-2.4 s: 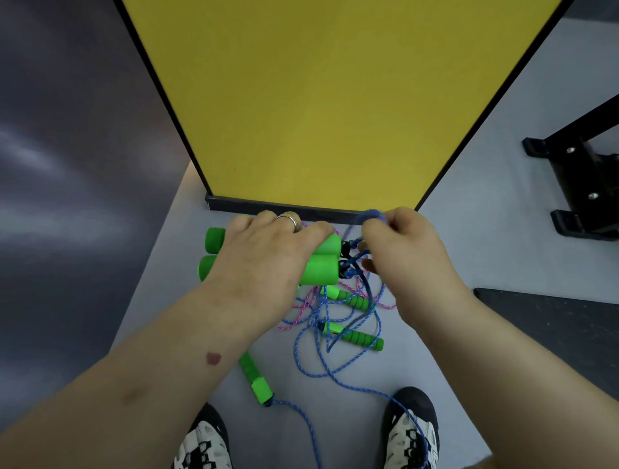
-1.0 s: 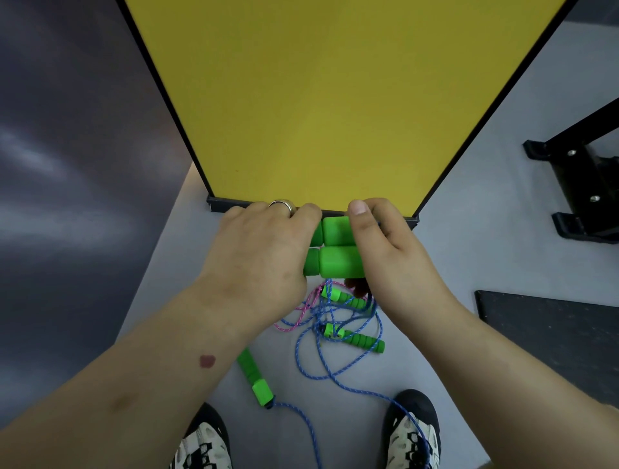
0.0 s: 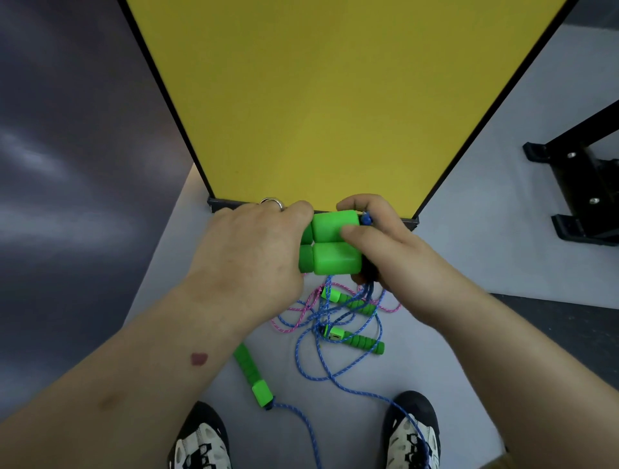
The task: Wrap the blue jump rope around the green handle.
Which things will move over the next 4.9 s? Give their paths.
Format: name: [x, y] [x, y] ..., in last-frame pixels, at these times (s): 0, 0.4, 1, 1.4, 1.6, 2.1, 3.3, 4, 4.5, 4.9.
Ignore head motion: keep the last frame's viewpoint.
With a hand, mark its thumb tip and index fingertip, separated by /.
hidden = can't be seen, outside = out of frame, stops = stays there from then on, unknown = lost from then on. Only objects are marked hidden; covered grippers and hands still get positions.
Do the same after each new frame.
blue jump rope with green handles: [315, 245] [312, 235] [301, 243] [318, 249] [320, 248] [302, 227] [317, 239] [293, 224] [308, 237] [319, 237]
left hand: [283, 253]/[298, 226] [279, 246]/[293, 219] [263, 248]/[289, 213] [288, 252]/[311, 223] [288, 254]/[309, 228] [261, 239]/[282, 213] [282, 245]/[305, 219] [251, 233]/[272, 207] [269, 237]/[292, 218] [280, 240]/[301, 222]
right hand: [338, 231]/[333, 219] [346, 254]/[355, 269] [327, 265]/[344, 274] [340, 226]/[349, 216] [340, 202]/[349, 205] [340, 251]/[330, 274] [323, 189]/[341, 205] [319, 258]/[322, 287] [341, 185]/[320, 191] [317, 173]/[325, 177]

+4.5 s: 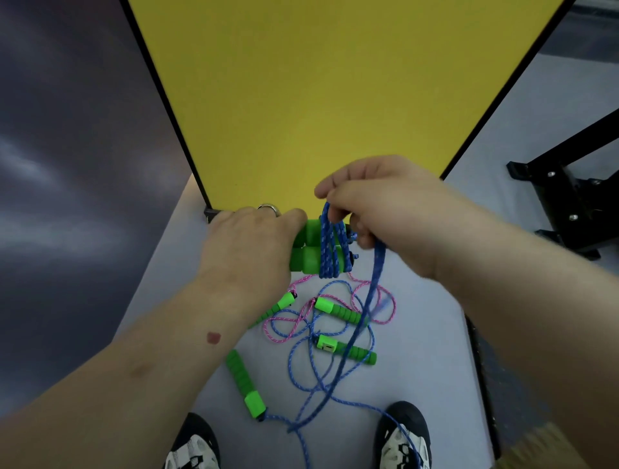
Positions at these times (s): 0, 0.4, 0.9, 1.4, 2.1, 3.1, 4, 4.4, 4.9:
blue jump rope with green handles: [306, 247] [315, 247] [301, 237] [289, 231] [309, 249] [292, 228] [297, 223] [309, 237] [321, 238]
left hand: [268, 246]/[290, 229] [279, 249]/[299, 232] [261, 245]/[281, 228] [252, 240]/[270, 219] [278, 244]/[294, 228] [253, 238]/[265, 219] [243, 241]/[258, 221] [256, 238]/[273, 222] [267, 241]/[284, 227]
right hand: [337, 199]/[318, 204] [314, 188]/[322, 191] [326, 261]/[320, 277] [303, 259]/[316, 289] [311, 183]/[304, 191] [287, 264]/[291, 274] [305, 267]/[312, 290] [306, 202]/[306, 218] [315, 186]/[317, 187]

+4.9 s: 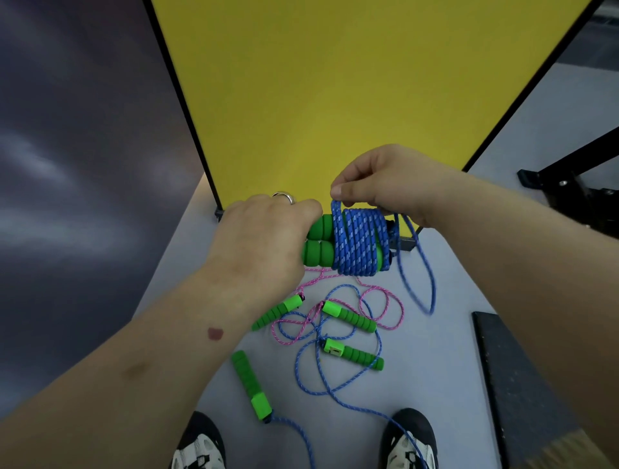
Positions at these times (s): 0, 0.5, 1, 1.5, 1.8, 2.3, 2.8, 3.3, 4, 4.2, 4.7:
blue jump rope with green handles: [337, 242] [321, 221] [319, 244] [339, 247] [335, 219] [316, 214] [303, 197] [284, 190] [295, 156] [298, 157] [281, 174]
left hand: [283, 243]/[301, 230] [274, 236]/[285, 214] [280, 244]/[288, 234] [295, 252]/[304, 237] [302, 242]/[300, 222] [317, 257]/[295, 209] [325, 218]/[325, 224] [319, 198]/[304, 199] [331, 201]/[299, 164] [332, 206]/[300, 168] [319, 203]/[302, 183]
right hand: [332, 190]/[333, 192] [330, 252]/[329, 280] [330, 215]/[317, 231] [324, 197]/[326, 195] [366, 231]/[360, 220] [324, 258]/[333, 278] [329, 251]/[339, 260] [327, 252]/[326, 239] [329, 245]/[327, 237] [329, 248]/[323, 236] [347, 237]/[341, 214]

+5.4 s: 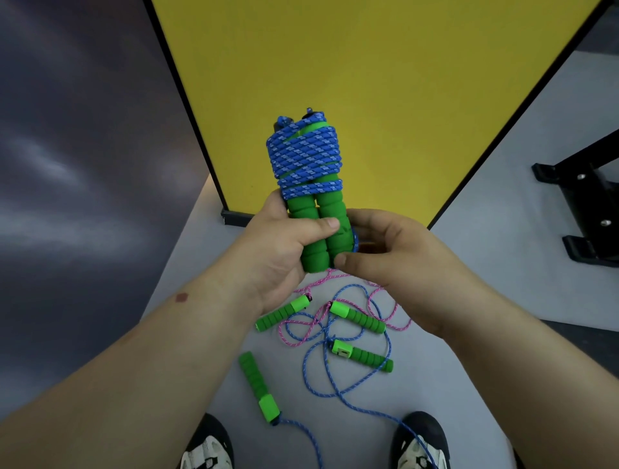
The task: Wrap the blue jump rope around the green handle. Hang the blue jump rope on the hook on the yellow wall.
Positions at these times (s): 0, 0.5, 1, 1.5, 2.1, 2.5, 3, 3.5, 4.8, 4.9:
blue jump rope with green handles: [310, 187] [327, 224] [330, 222] [355, 262] [349, 226] outside hidden hidden hidden hidden
left hand: [333, 228]/[327, 196] [340, 211]/[323, 184] [359, 245]/[333, 210] [355, 207]/[342, 174] [328, 158]/[338, 148] outside unknown
right hand: [342, 262]/[331, 222] [347, 256]/[344, 216] [354, 219]/[350, 222] [373, 181]/[366, 189] [373, 163]/[364, 145] unknown

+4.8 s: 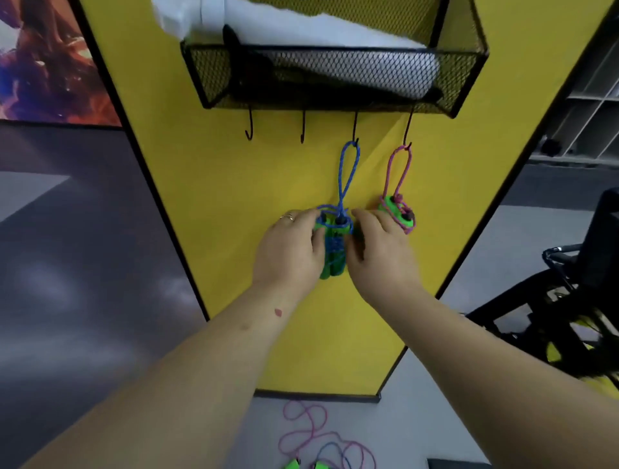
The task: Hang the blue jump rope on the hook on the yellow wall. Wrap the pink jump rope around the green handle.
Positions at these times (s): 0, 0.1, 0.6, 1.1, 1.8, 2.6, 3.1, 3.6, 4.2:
pink jump rope with green handles: [314, 440] [314, 440] [314, 440] [314, 440] outside outside outside outside outside
left hand: [319, 227]/[318, 214] [313, 263]/[310, 237] [303, 407]/[296, 378] outside/[289, 454] outside/[295, 461] outside outside/[306, 455] outside outside
right hand: [349, 237]/[354, 217] [337, 275]/[351, 242] [313, 413]/[323, 383] outside/[336, 468] outside outside outside outside outside

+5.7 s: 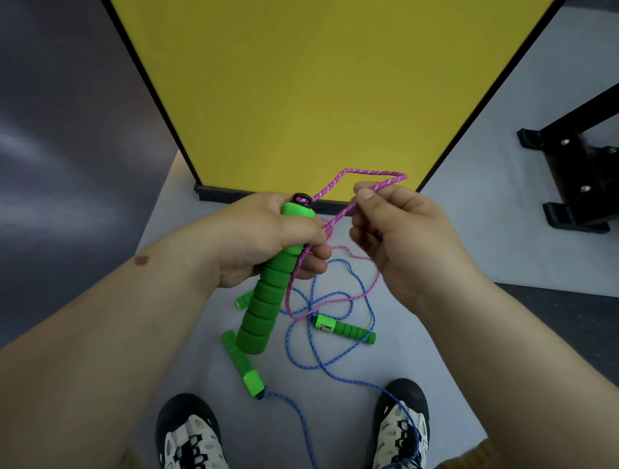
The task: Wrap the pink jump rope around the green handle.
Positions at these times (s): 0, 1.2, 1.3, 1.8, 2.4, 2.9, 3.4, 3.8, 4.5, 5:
left hand: [325, 237]/[323, 233] [323, 246]/[321, 236] stops
right hand: [359, 194]/[353, 199] [364, 193]/[361, 203] [375, 184]/[370, 196] [353, 199]/[348, 210] [359, 197]/[358, 203] [348, 203]/[348, 211] [335, 216]/[330, 224] [356, 195]/[349, 208] [337, 208]/[333, 223] [360, 192]/[356, 203]

